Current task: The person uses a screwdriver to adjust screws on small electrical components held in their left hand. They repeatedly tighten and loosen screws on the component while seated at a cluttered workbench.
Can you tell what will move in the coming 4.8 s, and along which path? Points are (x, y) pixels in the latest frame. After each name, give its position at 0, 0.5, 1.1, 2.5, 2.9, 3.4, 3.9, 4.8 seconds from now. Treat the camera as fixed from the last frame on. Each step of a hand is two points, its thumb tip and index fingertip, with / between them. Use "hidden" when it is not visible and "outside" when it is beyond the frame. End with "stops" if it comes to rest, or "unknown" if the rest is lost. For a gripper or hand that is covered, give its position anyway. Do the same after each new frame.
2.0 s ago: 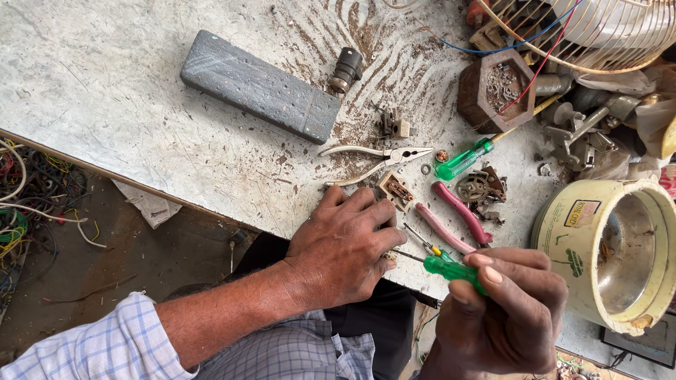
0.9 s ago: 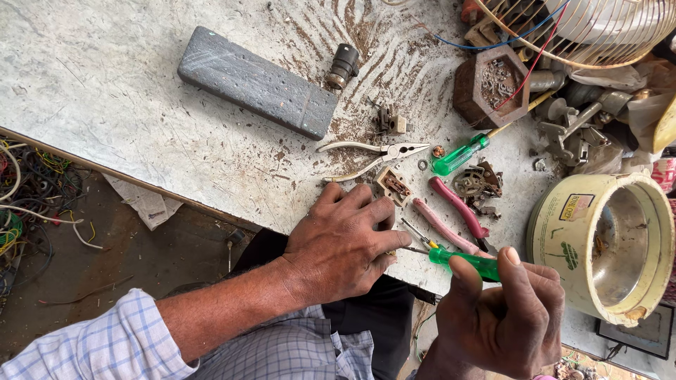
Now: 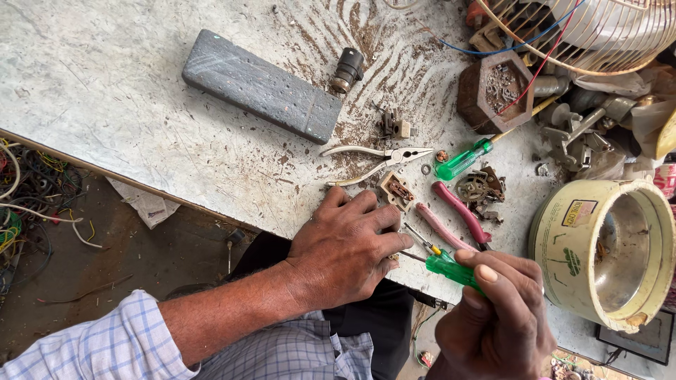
green-handled screwdriver with steel shaft: (440, 265) (439, 264) (428, 269) (475, 240) (475, 240) (475, 240) (475, 239) (477, 330)
small white electrical switch component: (393, 256) (392, 255) (393, 254) (391, 248) (400, 245) (400, 243) (393, 243) (391, 248)
left hand: (386, 271)/(404, 244) (384, 271)/(402, 243) (385, 269)/(404, 241) (384, 269)/(397, 245) (392, 267)/(414, 240) (393, 265)/(412, 240) (386, 261)/(405, 236) (380, 258)/(409, 243)
right hand: (482, 276)/(485, 270) (466, 280)/(477, 273) (472, 301)/(469, 280) (466, 275)/(476, 281) (491, 295)/(481, 281) (472, 277)/(479, 279) (497, 257)/(503, 249) (512, 340)/(529, 341)

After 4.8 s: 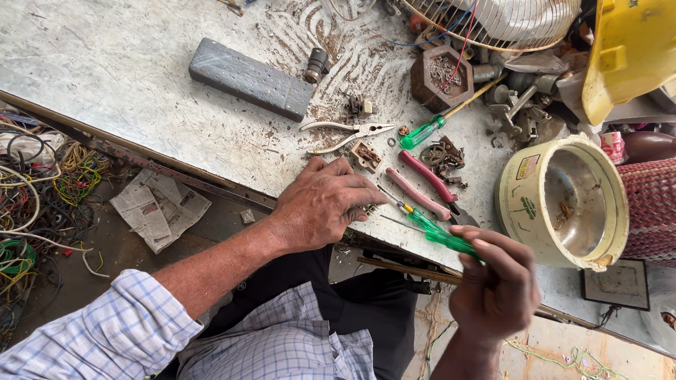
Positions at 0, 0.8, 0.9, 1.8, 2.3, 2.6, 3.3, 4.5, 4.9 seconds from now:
green-handled screwdriver with steel shaft: (435, 235) (410, 228) (410, 225) (407, 231) (412, 243) (401, 253) (413, 216) (426, 248) (423, 259)
left hand: (360, 219)/(383, 203) (363, 222)/(382, 203) (364, 228)/(381, 204) (366, 236)/(379, 208) (366, 234)/(377, 207) (367, 235)/(376, 207) (368, 234)/(370, 207) (371, 238)/(373, 206) (371, 241)/(375, 210)
right hand: (468, 247)/(480, 243) (420, 240)/(441, 231) (412, 233)/(441, 223) (413, 242)/(430, 236) (415, 251)/(437, 251) (396, 261)/(421, 270) (420, 212)/(434, 215) (425, 254)/(450, 257) (423, 266)/(449, 271)

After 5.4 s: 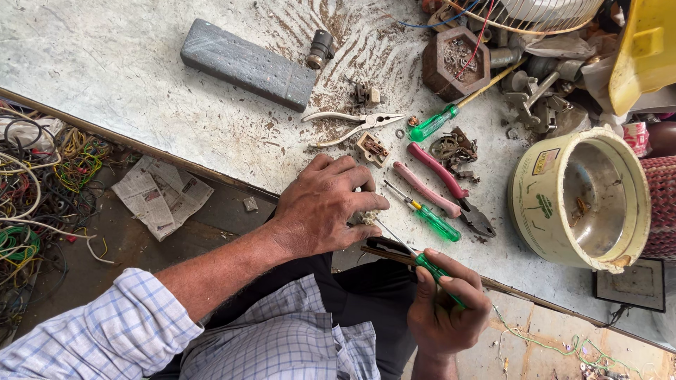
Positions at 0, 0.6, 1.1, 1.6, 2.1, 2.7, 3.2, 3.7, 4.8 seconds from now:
green-handled screwdriver with steel shaft: (425, 262) (416, 254) (412, 254) (412, 245) (419, 244) (415, 246) (420, 246) (422, 246) (482, 231)
right hand: (420, 270)/(449, 278) (407, 258)/(430, 268) (408, 258)/(427, 259) (402, 252)/(420, 254) (408, 247)/(432, 241) (405, 252)/(445, 250) (437, 253)/(451, 243) (458, 259)/(465, 254) (475, 232)/(495, 245)

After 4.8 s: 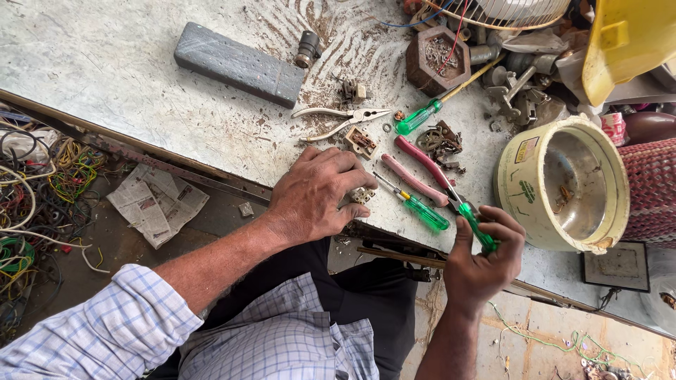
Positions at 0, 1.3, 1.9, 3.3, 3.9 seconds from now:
green-handled screwdriver with steel shaft: (467, 213) (459, 200) (459, 200) (469, 200) (469, 200)
left hand: (367, 221)/(370, 188) (369, 209)/(374, 181) (369, 214)/(376, 180) (360, 199)/(363, 163) (355, 196)/(360, 173)
right hand: (461, 216)/(480, 227) (461, 206)/(466, 207) (463, 206)/(468, 207) (480, 217)/(481, 211) (477, 215)/(480, 199)

